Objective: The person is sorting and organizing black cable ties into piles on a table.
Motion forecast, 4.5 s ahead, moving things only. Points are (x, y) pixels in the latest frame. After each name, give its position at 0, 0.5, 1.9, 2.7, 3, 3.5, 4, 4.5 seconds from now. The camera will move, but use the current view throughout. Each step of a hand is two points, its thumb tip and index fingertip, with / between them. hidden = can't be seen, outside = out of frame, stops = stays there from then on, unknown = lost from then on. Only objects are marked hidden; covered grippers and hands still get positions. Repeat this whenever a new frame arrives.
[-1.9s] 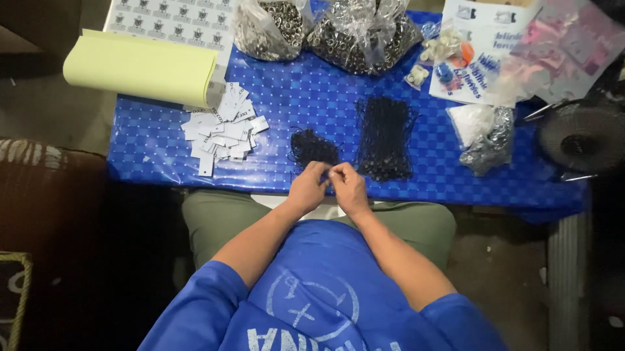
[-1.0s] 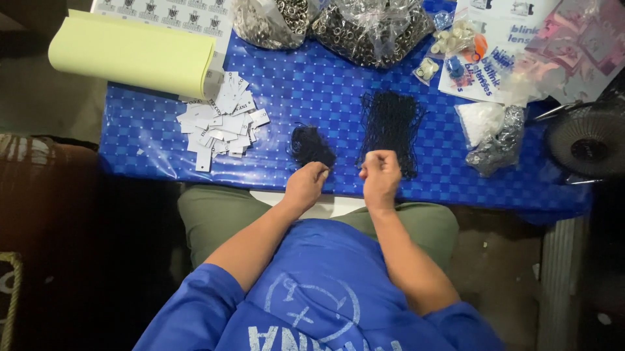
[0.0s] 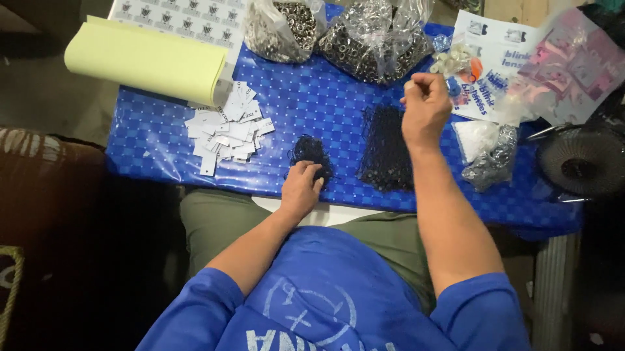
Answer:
tangled bunch of black ties: (310, 158) (310, 158) (332, 156) (338, 154) (336, 157) (322, 156) (311, 147) (309, 160)
thin black tie: (403, 112) (373, 158) hidden hidden hidden hidden hidden hidden
left hand: (320, 181)/(319, 168) (316, 178)/(314, 165) (323, 162)/(327, 148) (329, 162)/(335, 149) (326, 161)/(332, 148) (317, 161)/(319, 148) (310, 153)/(311, 139) (311, 172)/(302, 152)
right hand: (413, 86)/(412, 82) (371, 168)/(372, 161) (324, 176)/(331, 166) (334, 171)/(339, 168) (335, 163)/(336, 162) (344, 171)/(341, 169) (341, 183)/(338, 178) (339, 176)/(334, 176)

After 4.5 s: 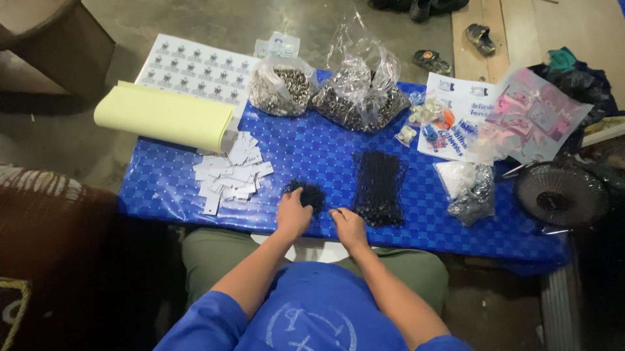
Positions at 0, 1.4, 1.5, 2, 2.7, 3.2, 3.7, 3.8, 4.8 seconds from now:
thin black tie: (327, 209) (330, 206) (330, 205) (333, 205) (364, 204) (380, 168) (363, 185) (360, 191) hidden
left hand: (308, 208)/(300, 191) (323, 202)/(320, 204) (329, 210)/(324, 210) (316, 203)/(316, 206) (313, 228)/(316, 206) (304, 208)/(308, 189) (306, 209)/(307, 199) (302, 211)/(306, 199) (304, 200)/(306, 191)
right hand: (334, 212)/(330, 213) (334, 209)/(332, 208) (331, 215)/(331, 193) (346, 204)/(344, 202) (371, 197)/(370, 192) (385, 159)/(382, 152) (365, 186)/(365, 176) (362, 196)/(361, 188) (339, 220)/(338, 210)

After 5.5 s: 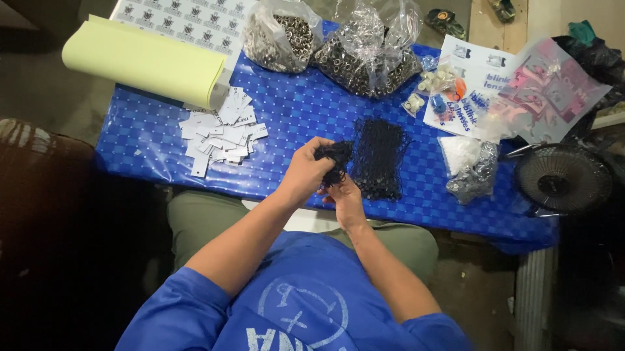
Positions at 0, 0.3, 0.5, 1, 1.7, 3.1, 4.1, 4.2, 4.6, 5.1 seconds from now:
tangled bunch of black ties: (333, 160) (320, 148) (313, 144) (300, 128) (300, 170) (304, 176) (331, 146) (329, 143) (312, 135) (300, 140)
thin black tie: hidden (325, 184) (328, 185) (335, 182) (365, 164) (355, 180) hidden hidden hidden hidden
thin black tie: hidden hidden hidden hidden hidden hidden (322, 183) (321, 183) (326, 175) (350, 176)
left hand: (330, 166)/(337, 148) (319, 153)/(321, 139) (311, 147)/(313, 133) (303, 136)/(303, 118) (295, 181)/(295, 171) (302, 183)/(302, 173) (333, 150)/(336, 135) (329, 148)/(331, 132) (320, 137)/(317, 124) (303, 144)/(300, 132)
right hand: (326, 183)/(326, 181) (329, 192)/(326, 191) (331, 193)/(330, 193) (344, 199)/(342, 200) (368, 157)/(368, 151) (354, 191)/(354, 185) (321, 189)/(321, 186) (320, 189)/(320, 187) (332, 187)/(330, 184) (360, 174)/(358, 171)

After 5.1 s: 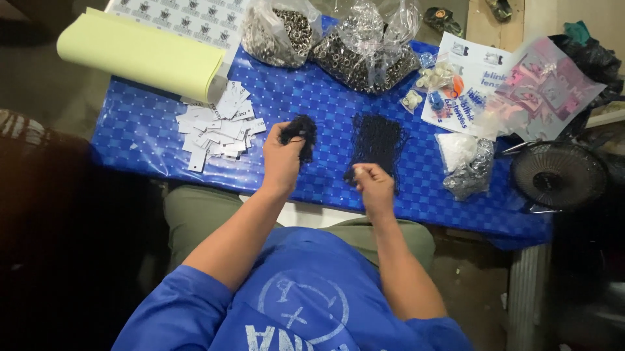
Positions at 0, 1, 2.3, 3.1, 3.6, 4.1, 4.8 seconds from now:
tangled bunch of black ties: (300, 136) (284, 164) (285, 165) (312, 151) (323, 161) (303, 148) (282, 134)
thin black tie: (349, 173) (407, 123) (360, 171) hidden hidden hidden hidden
left hand: (303, 140)/(300, 128) (289, 174)/(286, 166) (290, 176)/(286, 167) (313, 158)/(316, 147) (324, 164)/(330, 153) (308, 152)/(309, 137) (285, 136)/(282, 123)
right hand: (359, 170)/(357, 167) (411, 117)/(411, 113) (361, 180)/(363, 176) (325, 180)/(329, 163) (323, 174)/(321, 173) (325, 183)/(323, 181) (339, 184)/(336, 186)

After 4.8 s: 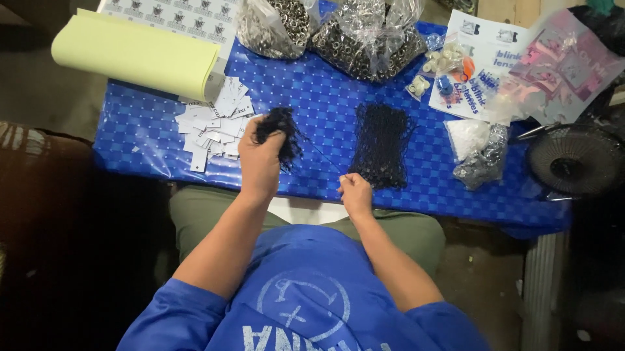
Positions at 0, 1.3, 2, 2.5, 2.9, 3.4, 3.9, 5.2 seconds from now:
tangled bunch of black ties: (279, 134) (296, 166) (297, 167) (297, 167) (297, 167) (293, 166) (304, 145) (266, 103)
thin black tie: (323, 159) (390, 136) (390, 128) (397, 116) (372, 161) (366, 168) hidden hidden
left hand: (283, 135)/(279, 122) (293, 181)/(289, 157) (291, 178)/(296, 156) (290, 177)/(295, 157) (289, 176)/(294, 156) (286, 170)/(289, 158) (302, 155)/(303, 139) (267, 95)/(260, 87)
right hand: (343, 178)/(341, 181) (394, 128)/(393, 122) (397, 117)/(396, 113) (404, 103)/(401, 104) (373, 165)/(374, 162) (368, 176)/(368, 173) (356, 184)/(354, 181) (356, 181)/(353, 178)

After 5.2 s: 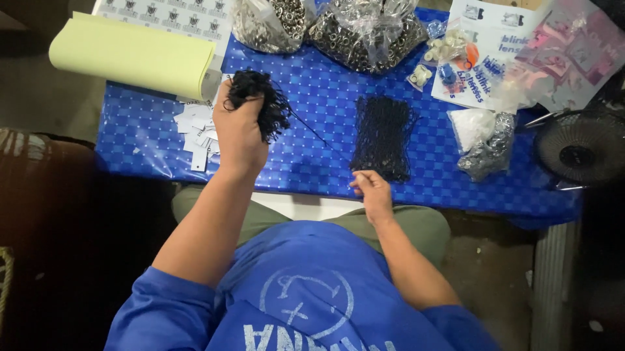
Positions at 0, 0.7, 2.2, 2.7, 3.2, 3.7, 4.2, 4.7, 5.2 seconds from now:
tangled bunch of black ties: (260, 102) (246, 117) (279, 161) stops
thin black tie: (325, 142) (349, 139) (366, 153) (356, 162) (330, 168) (325, 170) (323, 172) (325, 176) (326, 169)
left hand: (261, 93)/(253, 86) (248, 108)/(238, 106) (329, 165)/(333, 161) (315, 164)/(324, 164) (323, 173)/(331, 171) (321, 172)/(325, 169) (314, 164)/(318, 169) (304, 157)/(313, 163) (307, 157)/(315, 165)
right hand: (357, 177)/(354, 174) (422, 160)/(423, 158) (429, 136)/(430, 135) (405, 159)/(403, 158) (338, 171)/(337, 158) (329, 168)/(329, 174) (332, 170)/(333, 179) (338, 173)/(335, 180) (337, 169)/(339, 177)

